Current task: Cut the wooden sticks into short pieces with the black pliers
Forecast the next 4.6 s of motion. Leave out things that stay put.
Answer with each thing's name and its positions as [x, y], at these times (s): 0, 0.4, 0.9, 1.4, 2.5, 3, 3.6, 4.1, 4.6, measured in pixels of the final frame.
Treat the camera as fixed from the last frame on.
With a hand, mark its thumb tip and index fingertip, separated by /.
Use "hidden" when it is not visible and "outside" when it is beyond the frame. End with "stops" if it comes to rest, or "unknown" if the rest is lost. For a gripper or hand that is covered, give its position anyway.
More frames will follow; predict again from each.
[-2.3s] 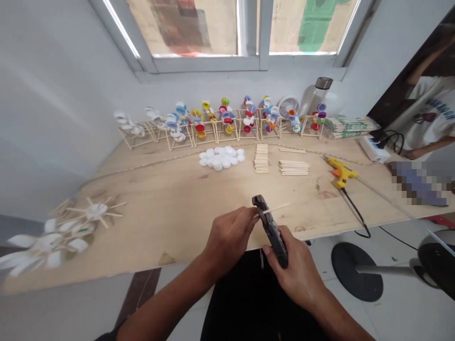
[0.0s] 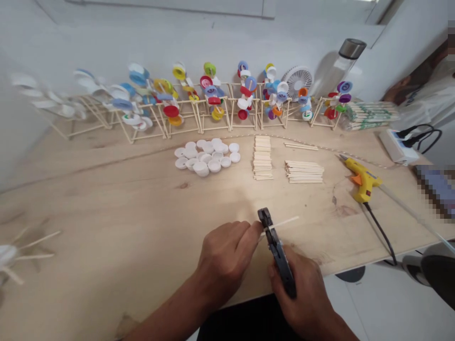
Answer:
black pliers: [277, 250] [276, 247] [278, 250] [281, 256] [286, 269] [285, 268] [281, 259] [276, 252] [273, 244]
thin wooden stick: [269, 230] [265, 228] [268, 235] [273, 240] [279, 255] [280, 256] [275, 246] [268, 236] [255, 236]
left hand: [255, 239]/[262, 228] [257, 241]/[259, 238] [261, 248]/[264, 239] [266, 255]/[270, 246] [274, 270]/[279, 267] [274, 270]/[281, 265] [268, 260]/[277, 253] [260, 249]/[269, 241] [255, 239]/[262, 235]
right hand: [274, 272]/[277, 276] [273, 271]/[277, 275] [275, 278]/[278, 277] [281, 289]/[280, 281] [287, 299]/[289, 298] [288, 297]/[287, 292] [284, 287]/[287, 289] [279, 273]/[285, 280] [275, 267]/[281, 267]

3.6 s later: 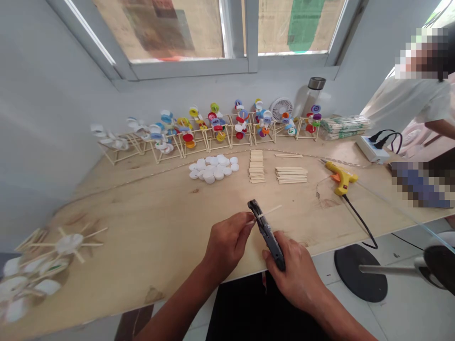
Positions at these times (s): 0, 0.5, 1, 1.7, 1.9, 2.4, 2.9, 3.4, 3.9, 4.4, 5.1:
black pliers: [267, 234] [264, 231] [263, 228] [336, 236] [345, 242] [336, 241] [323, 233] [320, 236] [307, 219] [312, 183] [317, 182]
thin wooden stick: [257, 217] [253, 213] [245, 215] hidden hidden hidden hidden hidden hidden hidden hidden
short wooden stick piece: hidden hidden [281, 214] [303, 229] [307, 230] [265, 191] [262, 181] [263, 183] hidden hidden hidden
left hand: [251, 225]/[259, 223] [247, 221]/[255, 217] [245, 217]/[250, 215] [297, 228]/[298, 229] [305, 230]/[302, 230] [264, 194]/[263, 196] [260, 184]/[261, 184] [260, 184]/[262, 183] [262, 187]/[263, 188] [278, 187]/[279, 187] [285, 185]/[285, 187]
right hand: [269, 253]/[271, 256] [266, 246]/[271, 252] [265, 245]/[269, 245] [316, 249]/[311, 247] [327, 254]/[319, 250] [320, 253]/[312, 250] [309, 247]/[303, 244] [309, 248]/[303, 249] [297, 230]/[292, 229] [304, 190]/[295, 188] [310, 188]/[302, 186]

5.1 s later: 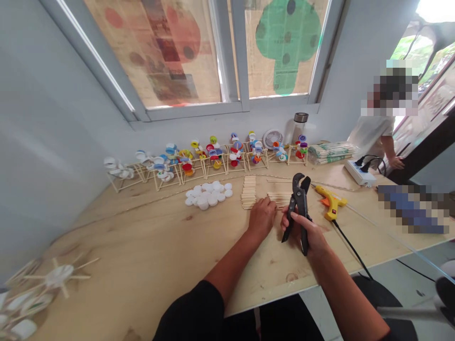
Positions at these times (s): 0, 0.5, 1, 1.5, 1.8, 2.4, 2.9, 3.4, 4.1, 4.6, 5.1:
black pliers: [299, 208] [292, 212] [269, 206] [265, 206] [263, 206] [263, 208] [263, 208] [264, 208] [264, 208] [266, 209] [259, 217]
thin wooden stick: [282, 207] [265, 213] [252, 231] [247, 233] [248, 230] [247, 232] [246, 232] [247, 232] [247, 232] [240, 224] [219, 227]
left hand: [275, 210]/[275, 212] [255, 224]/[253, 231] [251, 238]/[250, 243] [247, 231]/[256, 235] [248, 231]/[255, 237] [247, 233]/[255, 238] [246, 233]/[254, 240] [245, 236]/[255, 239] [245, 235]/[254, 240] [237, 233]/[243, 238] [218, 237]/[226, 238]
right hand: [292, 215]/[285, 212] [284, 225]/[279, 217] [256, 216]/[259, 219] [253, 217]/[254, 216] [250, 219]/[253, 219] [251, 220]/[254, 220] [251, 221]/[253, 220] [250, 222]/[253, 220] [251, 222]/[253, 219] [253, 220]/[253, 215] [254, 240]/[253, 232]

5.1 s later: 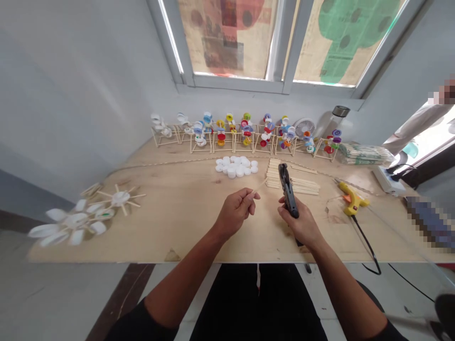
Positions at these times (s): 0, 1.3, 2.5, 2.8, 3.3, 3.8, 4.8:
black pliers: [289, 192] [273, 216] [265, 213] [265, 209] [265, 203] [270, 208] [271, 220]
thin wooden stick: [257, 189] [270, 204] [261, 198] [260, 193] [258, 188] [262, 192] [265, 201]
left hand: [256, 196]/[260, 200] [259, 211]/[258, 220] [255, 204]/[251, 212] [254, 198]/[251, 206] [253, 191]/[253, 197] [256, 199]/[258, 192] [258, 209]/[263, 205]
right hand: [281, 209]/[280, 203] [277, 230]/[275, 215] [268, 227]/[271, 226] [266, 222]/[270, 222] [265, 218]/[270, 220] [267, 225]/[268, 227] [268, 236]/[269, 234]

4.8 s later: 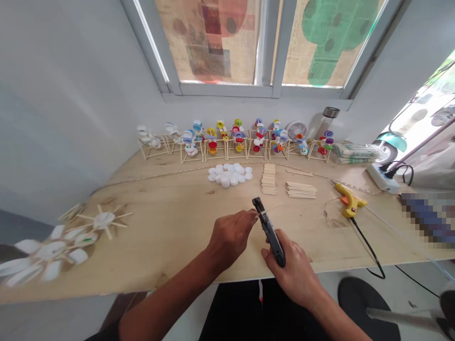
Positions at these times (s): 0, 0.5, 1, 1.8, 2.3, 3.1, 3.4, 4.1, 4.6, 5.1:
black pliers: [269, 232] [268, 231] [265, 225] [268, 221] [269, 223] [267, 219] [266, 219] [261, 220] stops
thin wooden stick: [261, 213] [261, 214] [257, 206] [262, 203] [262, 206] [259, 206] [258, 206] [254, 207] stops
left hand: [254, 223]/[260, 217] [255, 219]/[258, 224] [253, 210]/[255, 217] [251, 209]/[256, 202] [252, 214]/[255, 207] [253, 212]/[253, 205] [252, 212]/[252, 206] [248, 212]/[248, 210] stops
right hand: [267, 251]/[268, 247] [267, 248]/[269, 246] [263, 240]/[268, 243] [265, 239]/[268, 237] [267, 241]/[270, 245] [265, 239]/[269, 245] [264, 239]/[267, 244] [263, 235]/[267, 241] [264, 231]/[266, 231] [263, 231]/[263, 229]

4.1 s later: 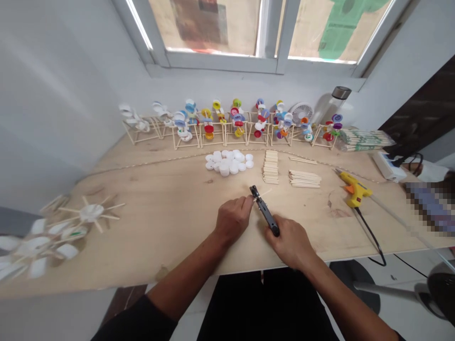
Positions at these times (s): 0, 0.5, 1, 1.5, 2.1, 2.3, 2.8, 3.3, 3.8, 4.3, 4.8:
black pliers: [265, 211] [264, 211] [264, 211] [263, 212] [263, 211] [264, 210] [264, 212] [264, 211] [267, 206] [278, 218] [288, 221]
thin wooden stick: [257, 198] [255, 199] [255, 197] [255, 196] [255, 196] [255, 196] [253, 195] [248, 195] [243, 192] [243, 193] [256, 212]
left hand: [251, 204]/[251, 201] [249, 204]/[249, 203] [248, 202]/[249, 201] [248, 201]/[250, 197] [249, 200]/[249, 198] [248, 201]/[249, 197] [246, 199]/[248, 196] [244, 197]/[247, 194] [244, 195]/[248, 194] [246, 196]/[247, 200] [264, 217]/[267, 219]
right hand: [268, 227]/[271, 233] [268, 223]/[270, 223] [267, 222]/[267, 220] [266, 224]/[266, 217] [267, 222]/[268, 217] [267, 223]/[268, 217] [265, 223]/[267, 212] [264, 222]/[265, 210] [270, 219]/[268, 214] [286, 228]/[279, 231] [287, 236]/[283, 229]

